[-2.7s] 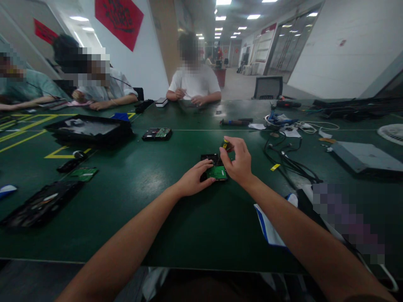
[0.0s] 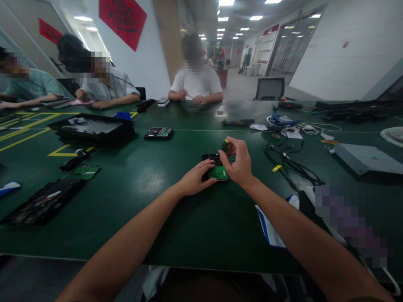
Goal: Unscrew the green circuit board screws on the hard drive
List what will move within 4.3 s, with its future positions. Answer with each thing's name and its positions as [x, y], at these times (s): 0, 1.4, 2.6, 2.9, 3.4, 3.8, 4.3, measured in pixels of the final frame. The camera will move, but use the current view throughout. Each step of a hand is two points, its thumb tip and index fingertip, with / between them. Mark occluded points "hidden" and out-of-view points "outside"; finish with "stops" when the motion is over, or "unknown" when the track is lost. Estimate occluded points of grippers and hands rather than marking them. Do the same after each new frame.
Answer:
yellow and black screwdriver: [225, 148] [224, 147] [220, 154] [218, 156] [224, 156] [226, 158] [230, 157]
right hand: [223, 153]/[227, 137] [226, 151]/[226, 138] [219, 144]/[219, 150] [216, 142]/[214, 149] [227, 145]/[226, 148] [232, 150]/[226, 150] [237, 148]/[227, 150]

